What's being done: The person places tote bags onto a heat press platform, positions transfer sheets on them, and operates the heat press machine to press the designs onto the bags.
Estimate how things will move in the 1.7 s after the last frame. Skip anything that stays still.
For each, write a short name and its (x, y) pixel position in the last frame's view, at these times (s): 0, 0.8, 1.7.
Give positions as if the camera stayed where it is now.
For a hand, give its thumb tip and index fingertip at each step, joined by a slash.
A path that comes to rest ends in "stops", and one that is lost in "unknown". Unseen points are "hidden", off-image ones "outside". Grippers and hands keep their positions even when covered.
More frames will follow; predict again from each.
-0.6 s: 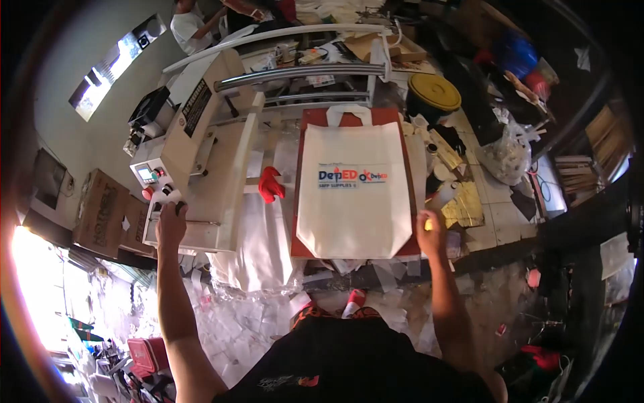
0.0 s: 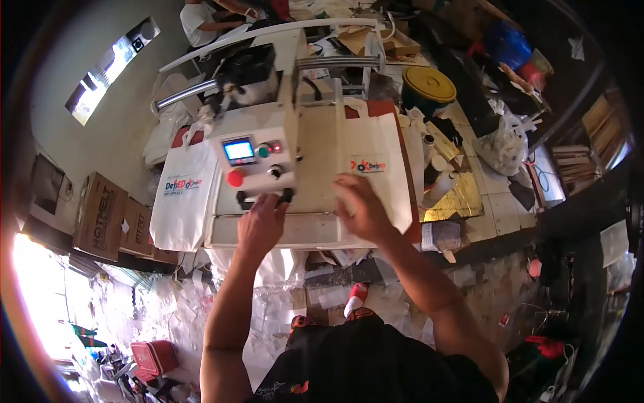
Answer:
white sliding heat press head with control panel: (277, 156) (326, 153) (308, 149)
right hand: (341, 198)/(340, 181) (326, 197)/(353, 186) (237, 248)/(238, 246)

